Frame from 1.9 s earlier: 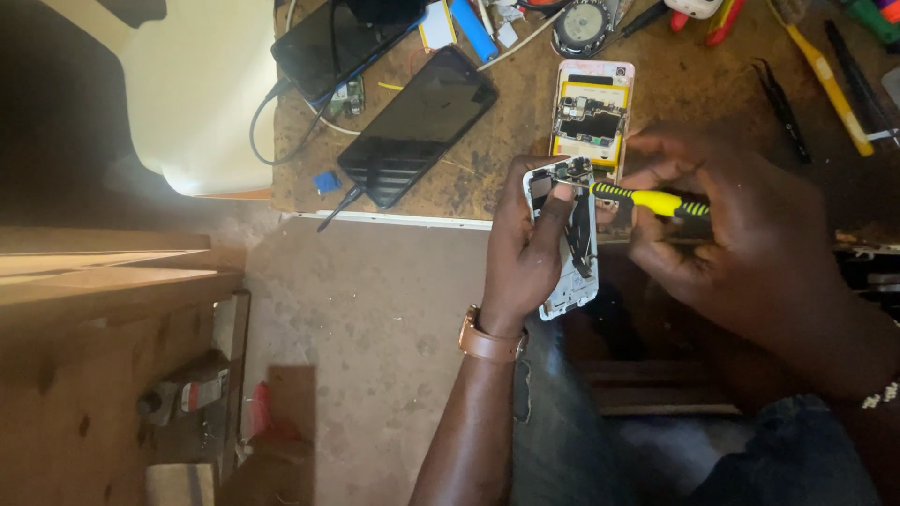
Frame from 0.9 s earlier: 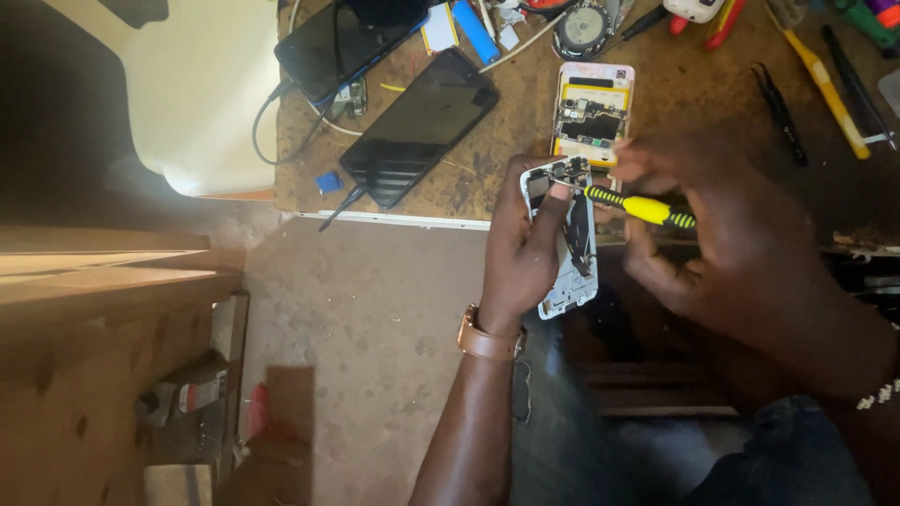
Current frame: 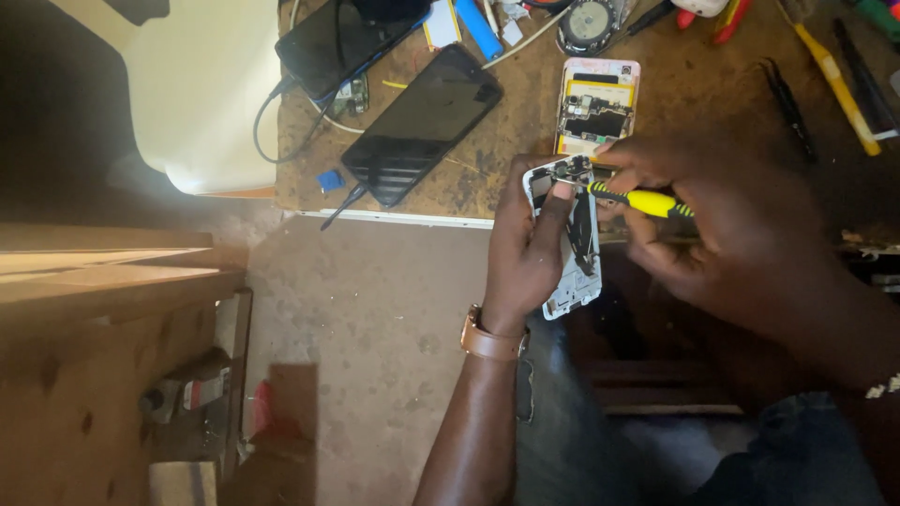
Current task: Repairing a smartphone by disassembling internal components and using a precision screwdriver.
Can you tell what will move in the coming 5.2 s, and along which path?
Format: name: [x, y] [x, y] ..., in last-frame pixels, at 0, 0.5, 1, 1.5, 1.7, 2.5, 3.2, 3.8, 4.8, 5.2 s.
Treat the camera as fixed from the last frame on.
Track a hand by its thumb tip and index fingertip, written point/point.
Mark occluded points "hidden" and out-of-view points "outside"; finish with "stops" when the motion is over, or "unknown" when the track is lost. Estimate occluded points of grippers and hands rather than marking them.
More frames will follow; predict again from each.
white smartphone screen assembly: [567, 238] [567, 237] [572, 238] [544, 237] [540, 234] [645, 82] [633, 83] [611, 75] [639, 76] [646, 72]
yellow and black precision screwdriver: [643, 200] [641, 194] [658, 184] [645, 221] [596, 289] [780, 60] [770, 49] [797, 98] [718, 133] [727, 132]
left hand: [563, 182]/[567, 164] [562, 183]/[565, 170] [568, 183]/[571, 168] [501, 175]/[538, 136] [486, 172]/[527, 147] [544, 170]/[552, 161] [538, 172]/[539, 170] [524, 169]/[530, 168] [539, 169]/[550, 168] [489, 169]/[549, 150]
right hand: [639, 215]/[610, 150] [621, 200]/[616, 148] [609, 187]/[646, 141] [649, 255]/[612, 212] [622, 280]/[570, 254] [687, 92]/[712, 109] [718, 66]/[708, 98] [729, 112]/[732, 122] [641, 136]/[653, 143] [649, 132]/[663, 142]

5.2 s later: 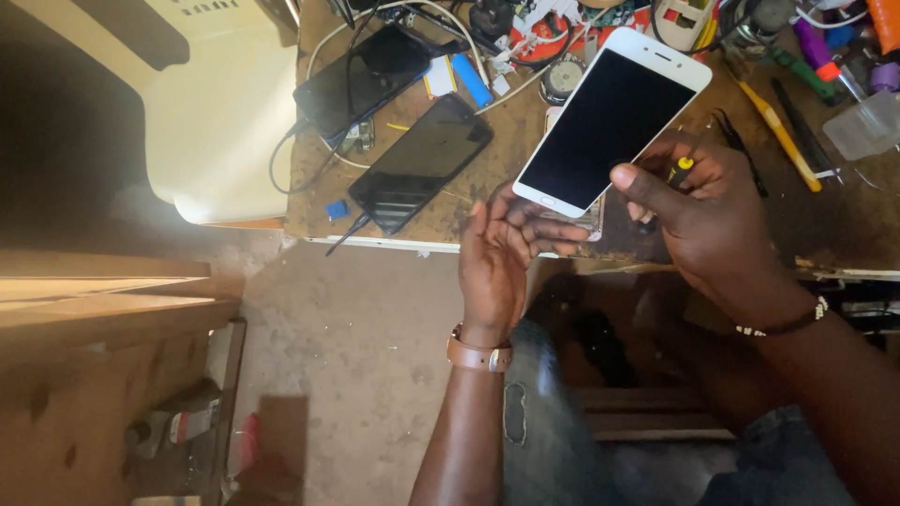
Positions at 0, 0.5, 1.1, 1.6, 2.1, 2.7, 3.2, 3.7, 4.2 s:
white smartphone screen assembly: [610, 122] [614, 125] [530, 261] [501, 237] [493, 231] [472, 229] [475, 230] [483, 229] [496, 234]
yellow and black precision screwdriver: [679, 171] [683, 176] [604, 272] [706, 155] [653, 202] [582, 213] [614, 188] [658, 188] [619, 197]
left hand: [480, 202]/[532, 186] [460, 205]/[546, 196] [473, 199]/[522, 152] [453, 200]/[480, 142] [445, 199]/[459, 143] [417, 206]/[427, 150] [420, 205]/[430, 150] [427, 206]/[443, 147] [443, 202]/[473, 151]
right hand: [615, 171]/[629, 180] [617, 174]/[630, 180] [593, 251]/[554, 234] [712, 178]/[697, 128] [649, 226]/[630, 193] [591, 227]/[558, 225] [618, 205]/[592, 195] [633, 192]/[618, 187] [603, 208]/[601, 192]

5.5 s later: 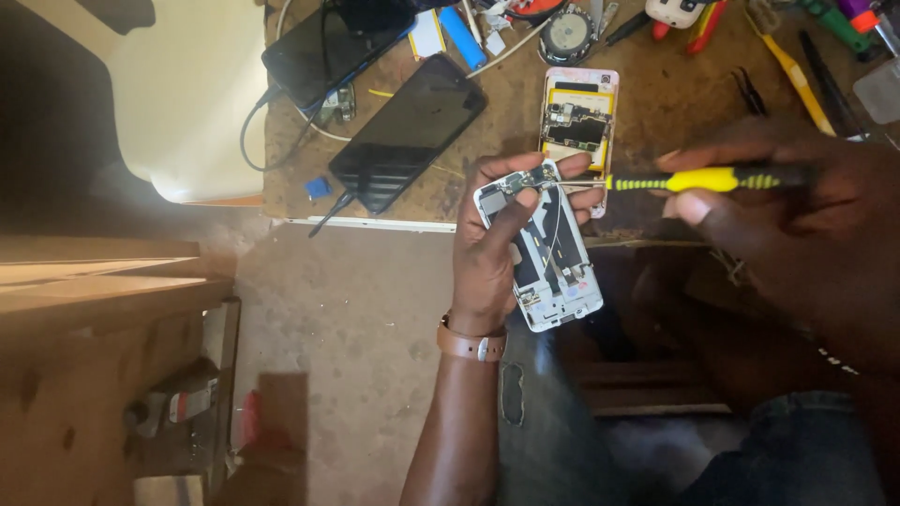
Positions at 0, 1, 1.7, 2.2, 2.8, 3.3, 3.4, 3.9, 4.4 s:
yellow and black precision screwdriver: [683, 180] [658, 184] [657, 184] [659, 181] [657, 178] [654, 183] [649, 190] [625, 207] [627, 191]
left hand: [533, 195]/[534, 166] [543, 205]/[557, 155] [544, 203]/[557, 155] [543, 203]/[558, 155] [544, 204]/[558, 156] [546, 203]/[559, 156] [546, 203]/[557, 157] [550, 196]/[554, 157] [542, 190]/[552, 148]
right hand: [683, 195]/[673, 168] [651, 205]/[643, 171] [652, 205]/[641, 168] [656, 196]/[650, 165] [654, 193]/[649, 163] [648, 198]/[642, 171] [642, 204]/[637, 177] [604, 220]/[611, 187] [599, 194]/[603, 157]

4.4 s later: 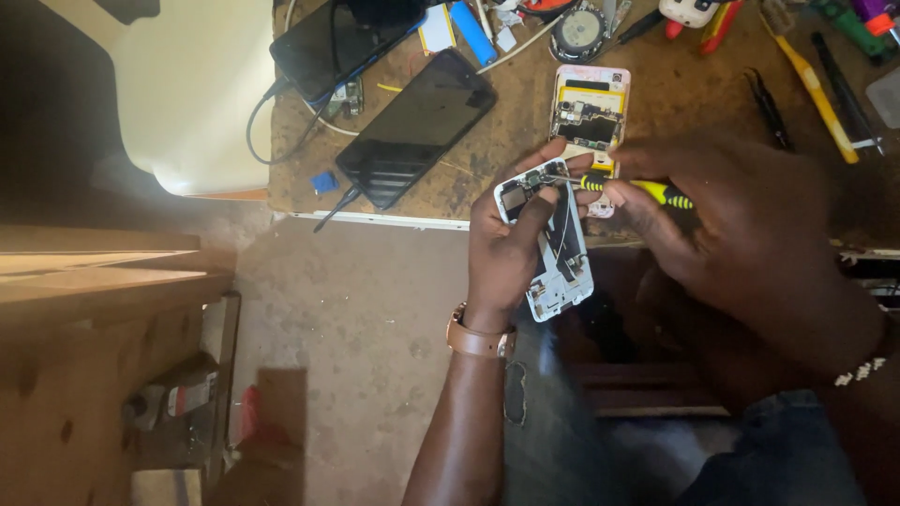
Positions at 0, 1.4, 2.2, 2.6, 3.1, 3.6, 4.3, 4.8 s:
yellow and black precision screwdriver: [641, 190] [634, 187] [635, 188] [628, 191] [624, 192] [622, 190] [627, 188] [630, 186]
right hand: [613, 192]/[617, 155] [630, 193]/[630, 147] [621, 197]/[620, 141] [619, 203]/[613, 153] [616, 203]/[605, 151] [626, 200]/[605, 149] [609, 197]/[614, 143] [617, 193]/[625, 138]

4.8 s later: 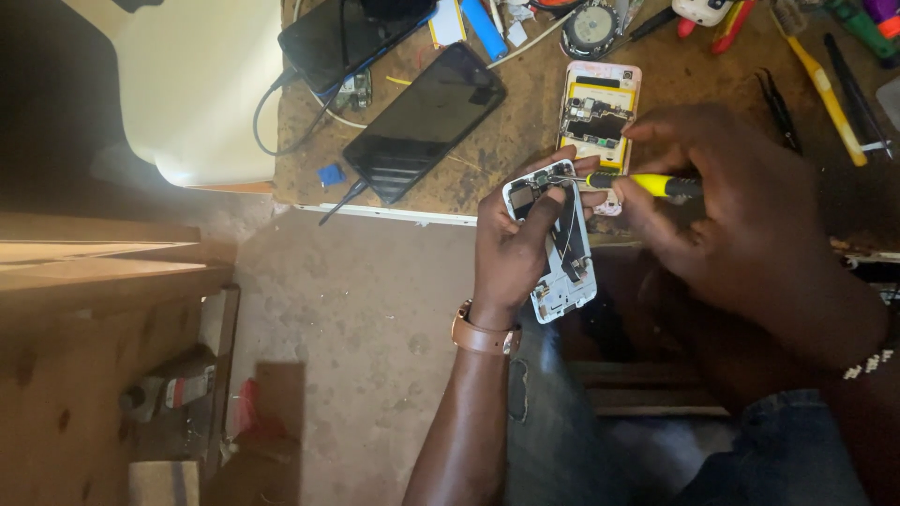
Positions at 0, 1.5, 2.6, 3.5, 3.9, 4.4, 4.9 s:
white smartphone screen assembly: [553, 240] [553, 244] [526, 228] [516, 226] [522, 230] [549, 244] [550, 247]
yellow and black precision screwdriver: [641, 184] [635, 180] [664, 149] [650, 157] [664, 145] [723, 146] [703, 156]
left hand: [563, 187]/[575, 153] [567, 198]/[575, 161] [528, 186]/[525, 138] [514, 190]/[512, 138] [519, 191]/[523, 138] [556, 203]/[583, 152] [558, 206]/[588, 155]
right hand: [628, 191]/[638, 136] [633, 191]/[633, 122] [666, 158]/[658, 143] [643, 165]/[634, 152] [671, 150]/[661, 136] [749, 133]/[731, 128] [709, 156]/[693, 141]

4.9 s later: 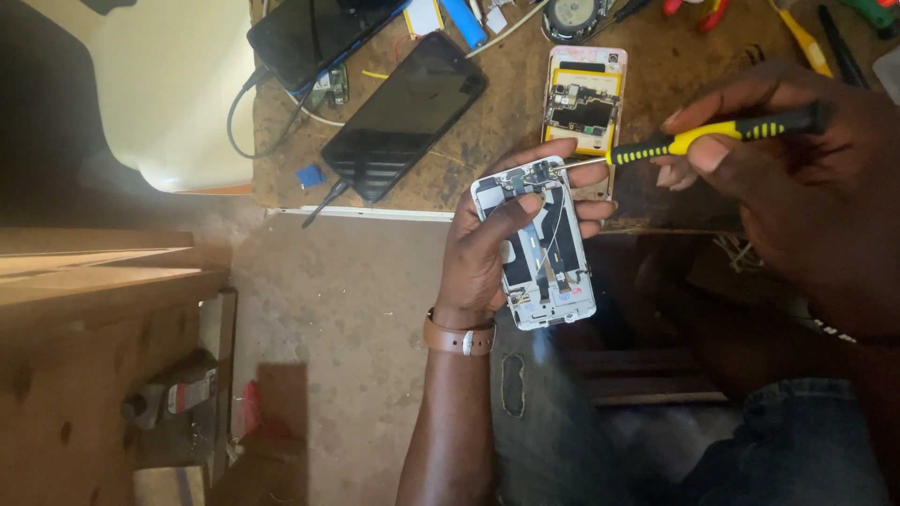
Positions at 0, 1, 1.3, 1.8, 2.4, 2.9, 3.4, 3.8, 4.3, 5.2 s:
yellow and black precision screwdriver: [689, 142] [682, 143] [683, 140] [682, 142] [679, 143] [627, 191] [632, 176] [626, 178] [625, 173] [630, 171]
left hand: [540, 201]/[571, 145] [538, 200]/[570, 145] [539, 199]/[570, 144] [537, 197]/[568, 144] [538, 197]/[566, 142] [545, 192]/[552, 143] stops
right hand: [695, 142]/[679, 127] [686, 146]/[674, 127] [683, 141]/[675, 125] [684, 142]/[674, 124] [679, 146]/[670, 131] [622, 210]/[636, 185] [612, 189]/[620, 142] [626, 185]/[609, 127] [621, 188]/[609, 117] [620, 180]/[625, 102]

